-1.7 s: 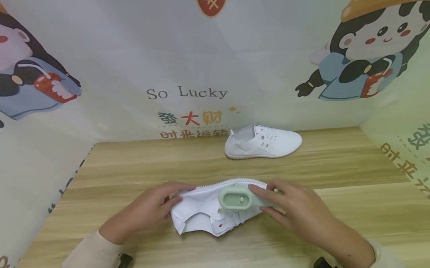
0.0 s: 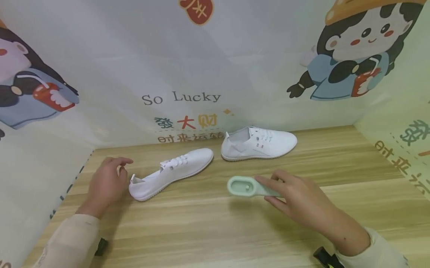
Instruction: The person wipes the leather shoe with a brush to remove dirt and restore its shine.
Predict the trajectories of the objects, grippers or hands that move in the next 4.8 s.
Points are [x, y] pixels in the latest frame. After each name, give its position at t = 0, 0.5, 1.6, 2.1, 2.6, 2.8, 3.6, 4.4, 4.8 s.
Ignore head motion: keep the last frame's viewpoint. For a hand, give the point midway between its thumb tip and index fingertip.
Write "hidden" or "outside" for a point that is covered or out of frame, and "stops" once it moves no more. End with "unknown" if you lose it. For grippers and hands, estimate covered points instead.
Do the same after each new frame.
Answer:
white leather shoe: [258, 145] [258, 145] [258, 145] [254, 148] [252, 162] [249, 170] [243, 202] [224, 213] [223, 211]
pale green shoe brush: [253, 188] [261, 183] [265, 195] [263, 195] [259, 204] [256, 213] [255, 230] [250, 210] [247, 203]
left hand: [131, 162] [172, 148] [232, 144] [231, 153] [227, 170] [223, 178] [209, 207] [195, 204] [198, 209]
right hand: [252, 185] [260, 179] [264, 190] [263, 190] [259, 198] [257, 207] [254, 219] [250, 204] [248, 198]

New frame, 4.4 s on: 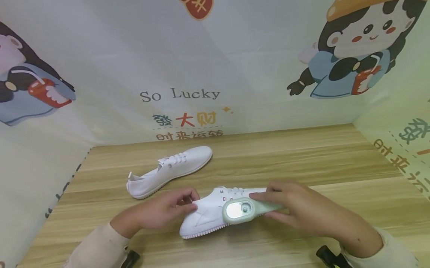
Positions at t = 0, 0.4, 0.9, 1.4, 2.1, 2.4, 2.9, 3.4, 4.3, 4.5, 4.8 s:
white leather shoe: [223, 211] [222, 209] [222, 206] [230, 215] stops
pale green shoe brush: [249, 208] [246, 201] [252, 188] [250, 202] [227, 211] [229, 209] [243, 204] [249, 202] [233, 206] [228, 208] [226, 209]
left hand: [194, 202] [197, 207] [196, 207] [201, 210] [207, 213] stops
right hand: [249, 202] [247, 196] [251, 186] [249, 197] [230, 205] [231, 204] [241, 197] [249, 195] [237, 198] [233, 202] [232, 203]

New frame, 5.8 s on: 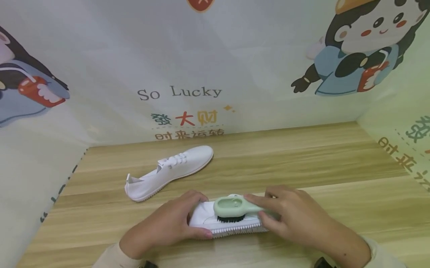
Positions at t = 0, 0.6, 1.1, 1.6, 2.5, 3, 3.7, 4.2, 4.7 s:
white leather shoe: [234, 221] [228, 218] [227, 214] [227, 219] [232, 223] [229, 223] [228, 218] stops
pale green shoe brush: [240, 207] [246, 201] [254, 196] [240, 207] [221, 218] [227, 214] [247, 204] [257, 202] [248, 207]
left hand: [206, 212] [200, 211] [196, 210] [196, 216] [197, 221] [197, 220] stops
right hand: [244, 199] [247, 194] [253, 190] [241, 199] [226, 212] [232, 208] [246, 196] [255, 192] [248, 198]

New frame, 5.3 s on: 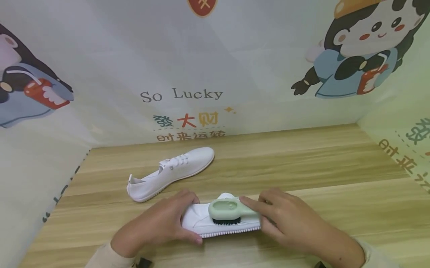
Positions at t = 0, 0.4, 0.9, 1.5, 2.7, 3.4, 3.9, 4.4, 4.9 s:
pale green shoe brush: [235, 210] [225, 212] [221, 214] [229, 211] [253, 205] [251, 207] [236, 209] [226, 210] [219, 213]
right hand: [243, 201] [237, 206] [231, 211] [238, 207] [254, 198] [252, 200] [244, 203] [236, 206] [229, 210]

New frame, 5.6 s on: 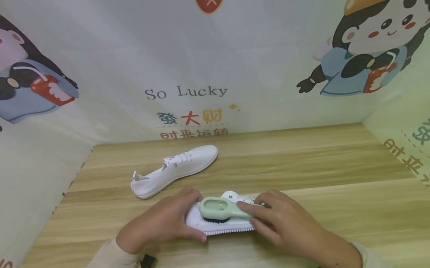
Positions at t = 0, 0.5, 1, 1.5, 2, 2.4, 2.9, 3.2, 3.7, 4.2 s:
white leather shoe: [234, 220] [234, 219] [233, 218] [233, 216] [233, 215] [234, 214] [233, 215] [234, 215] [232, 205] [231, 201]
pale green shoe brush: [226, 209] [234, 207] [244, 203] [250, 202] [259, 200] [263, 201] [256, 203] [258, 200] [264, 188] [263, 186]
left hand: [201, 216] [201, 215] [201, 216] [201, 214] [202, 214] [201, 215] [200, 214] [201, 213] [199, 207] [198, 205]
right hand: [237, 206] [244, 202] [249, 198] [251, 193] [259, 190] [262, 193] [257, 195] [259, 192] [265, 183] [264, 183]

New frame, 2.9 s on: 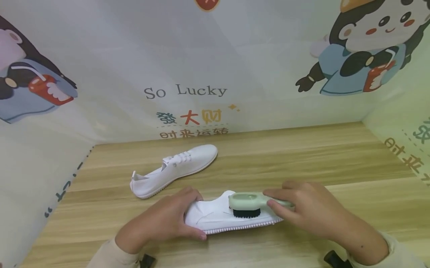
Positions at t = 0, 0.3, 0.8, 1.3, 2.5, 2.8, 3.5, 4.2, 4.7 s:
white leather shoe: [232, 215] [233, 215] [232, 205] [230, 201] stops
pale green shoe brush: [255, 203] [258, 200] [264, 188] stops
left hand: [200, 214] [200, 213] [199, 207] stops
right hand: [257, 194] [259, 192] [264, 183] [263, 183] [265, 184] stops

